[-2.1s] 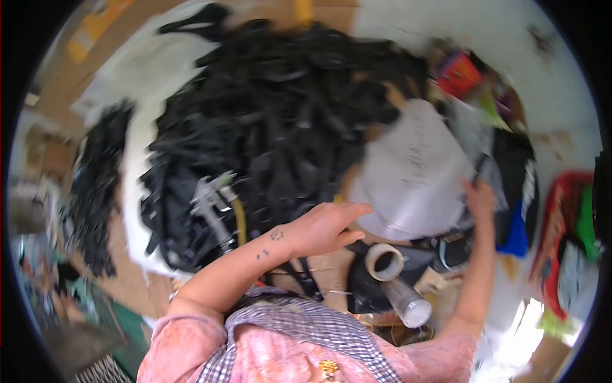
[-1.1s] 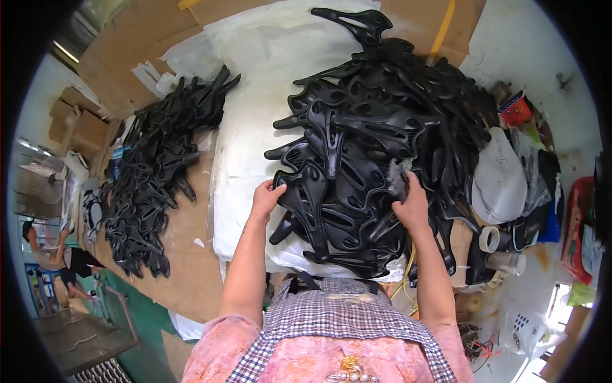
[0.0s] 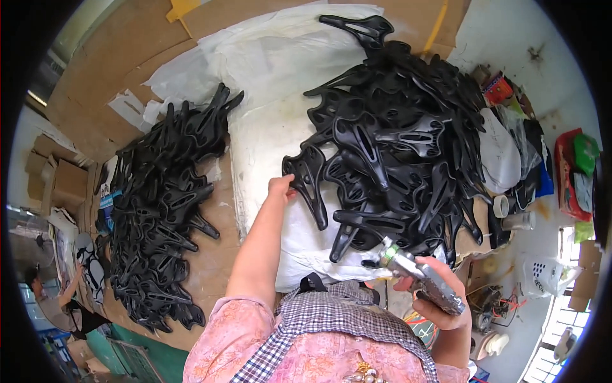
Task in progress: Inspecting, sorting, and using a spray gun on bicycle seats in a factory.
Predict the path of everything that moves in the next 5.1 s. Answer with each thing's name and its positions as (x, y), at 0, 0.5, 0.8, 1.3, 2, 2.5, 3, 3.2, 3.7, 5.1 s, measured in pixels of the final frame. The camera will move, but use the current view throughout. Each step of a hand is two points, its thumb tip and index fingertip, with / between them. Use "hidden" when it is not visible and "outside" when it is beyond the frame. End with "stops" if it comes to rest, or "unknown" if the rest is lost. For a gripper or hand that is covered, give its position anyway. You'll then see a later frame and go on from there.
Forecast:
metal spray gun: (421, 276) (353, 241) (358, 236) (351, 230) (381, 214) (379, 211) (356, 202) (358, 205) (342, 220) (370, 212)
black bicycle seat shell: (308, 178) (317, 137) (312, 134) (273, 133) (186, 114) hidden hidden hidden hidden hidden
black bicycle seat shell: (362, 144) (362, 144) (362, 144) (362, 144) (362, 144) (362, 144) (362, 153) (342, 139) (264, 140) hidden
black bicycle seat shell: hidden hidden hidden hidden hidden hidden hidden hidden (314, 104) (272, 82)
left hand: (293, 174)/(292, 179) (299, 163)/(300, 173) (297, 144)/(300, 150) (251, 125)/(252, 126) (192, 138)/(196, 137) (350, 105)/(347, 101) (346, 134)/(346, 125) (322, 129)/(324, 123) (256, 128)/(255, 124) (256, 87)/(257, 86)
right hand: (409, 312)/(415, 261) (351, 270)/(353, 226) (355, 269)/(362, 222) (351, 256)/(354, 213) (375, 248)/(388, 203) (370, 240)/(382, 202) (349, 232)/(358, 193) (351, 237)/(362, 197) (339, 250)/(345, 209) (364, 242)/(372, 204)

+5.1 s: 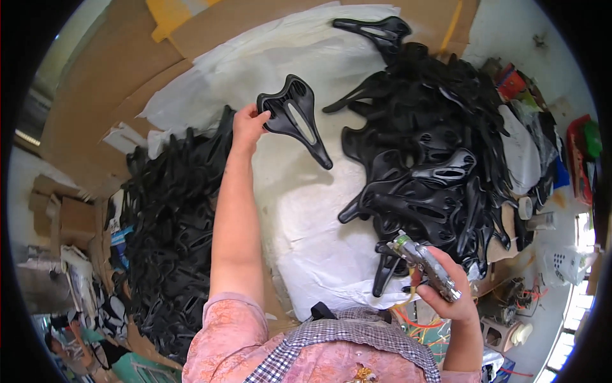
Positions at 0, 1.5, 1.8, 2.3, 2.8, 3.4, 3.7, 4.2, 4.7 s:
metal spray gun: (426, 265) (403, 266) (420, 269) (431, 275) (419, 268) (403, 260) (423, 264) (419, 265) (414, 268)
black bicycle seat shell: (368, 146) (261, 138) (262, 169) hidden hidden hidden hidden hidden hidden
black bicycle seat shell: hidden (385, 150) (385, 150) (385, 150) (345, 148) (259, 174) (155, 138) hidden hidden
black bicycle seat shell: hidden (374, 186) (374, 186) (374, 186) (374, 186) (374, 186) (374, 186) (380, 187) (308, 159)
left hand: (267, 112)/(267, 110) (238, 130)/(236, 133) (245, 153)/(242, 155) (364, 156)/(360, 156) (331, 141)/(326, 139) (241, 168)/(237, 169) (269, 151)/(273, 149) (373, 176)/(362, 174) (296, 158)/(294, 157)
right hand: (417, 291)/(423, 252) (395, 291)/(395, 252) (414, 300)/(423, 255) (419, 303)/(431, 262) (410, 300)/(420, 253) (395, 289)/(400, 244) (413, 290)/(423, 249) (409, 291)/(419, 252) (406, 294)/(414, 254)

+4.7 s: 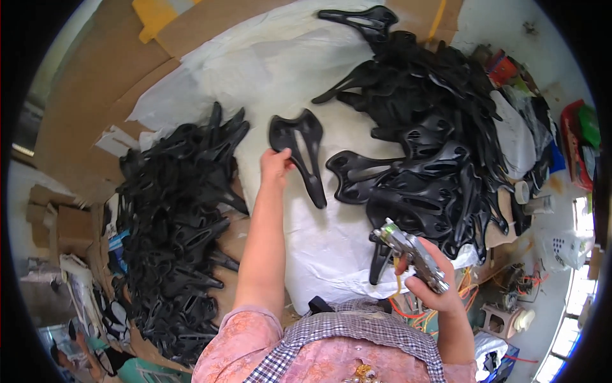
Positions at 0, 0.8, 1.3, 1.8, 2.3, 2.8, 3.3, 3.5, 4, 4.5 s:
metal spray gun: (413, 255) (433, 263) (421, 266) (409, 279) (414, 278) (430, 321) (442, 365) (444, 354) (410, 330) hidden
black bicycle seat shell: (363, 173) (363, 173) (370, 186) (307, 173) (288, 201) hidden hidden hidden hidden hidden
left hand: (289, 149)/(287, 148) (268, 154)/(269, 153) (339, 196)/(336, 190) (296, 187)/(293, 188) (280, 207)/(276, 206) (273, 153)/(261, 134) (474, 272)/(470, 278) (467, 280)/(462, 283) (439, 318)/(441, 316) (416, 333)/(417, 328)
right hand: (406, 282)/(412, 240) (422, 293)/(432, 250) (412, 291)/(422, 250) (402, 305)/(405, 265) (404, 304)/(411, 260) (426, 335)/(427, 310) (443, 363)/(437, 359) (443, 355)/(441, 350) (408, 335)/(410, 329) (416, 343)/(415, 341)

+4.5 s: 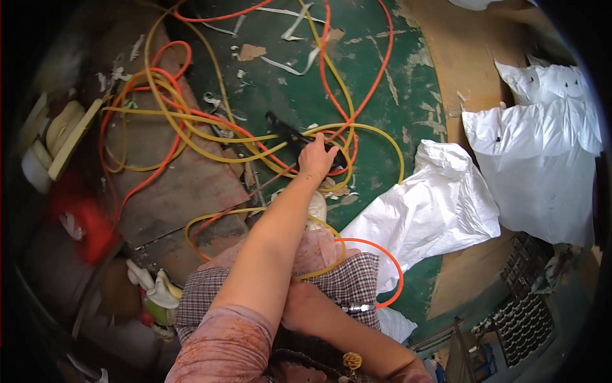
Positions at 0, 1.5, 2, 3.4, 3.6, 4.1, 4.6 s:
black bicycle seat shell: (301, 146) (217, 234) outside outside outside hidden hidden
left hand: (336, 149)/(322, 142) (229, 259)/(222, 252) outside outside outside outside outside
right hand: (281, 306)/(277, 299) (296, 290)/(284, 270) unknown

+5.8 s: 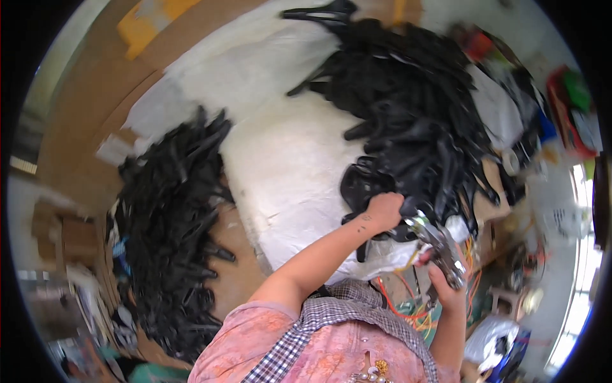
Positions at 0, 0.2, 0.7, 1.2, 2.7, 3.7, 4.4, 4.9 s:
metal spray gun: (437, 246) (441, 251) (422, 226) (417, 240) (435, 268) (414, 251) (412, 222) (411, 208)
black bicycle seat shell: (402, 215) (367, 182) (272, 146) hidden hidden hidden hidden hidden
black bicycle seat shell: hidden hidden hidden hidden (421, 184) (361, 197) (295, 174) hidden
left hand: (396, 212)/(396, 204) (353, 181)/(351, 173) (278, 153)/(275, 153) (348, 186)/(346, 180) (366, 159)/(360, 154) (350, 203)/(342, 191) (290, 173)/(289, 170) (291, 102)/(295, 104)
right hand: (430, 270)/(439, 235) (432, 275)/(437, 237) (411, 259)/(417, 214) (411, 267)/(418, 226) (422, 291)/(433, 256) (404, 273)/(415, 239) (401, 249)/(404, 212) (406, 228)/(406, 200)

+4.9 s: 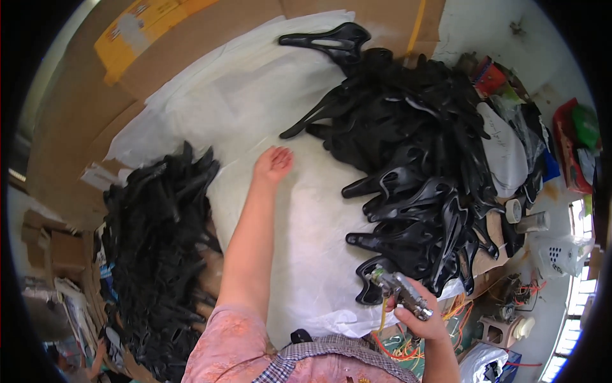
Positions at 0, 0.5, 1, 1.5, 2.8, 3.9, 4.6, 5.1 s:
metal spray gun: (402, 291) (412, 277) (401, 286) (418, 306) (424, 332) (372, 340) (400, 353) (390, 348)
black bicycle seat shell: (320, 111) (282, 126) (265, 206) (144, 191) hidden hidden hidden hidden
black bicycle seat shell: hidden hidden hidden hidden hidden (301, 231) (284, 222) (241, 191)
left hand: (274, 146)/(278, 148) (277, 131)/(278, 128) (259, 205)/(260, 201) (261, 163)/(259, 159) (265, 186)/(266, 181) (272, 241)/(271, 236) (266, 243)/(266, 241) (236, 213)/(236, 212)
right hand: (395, 313)/(398, 280) (406, 306)/(410, 268) (384, 320)/(394, 269) (406, 330)/(414, 295) (410, 356)/(423, 321) (364, 358)/(371, 326) (385, 378)/(396, 339) (379, 367)/(389, 332)

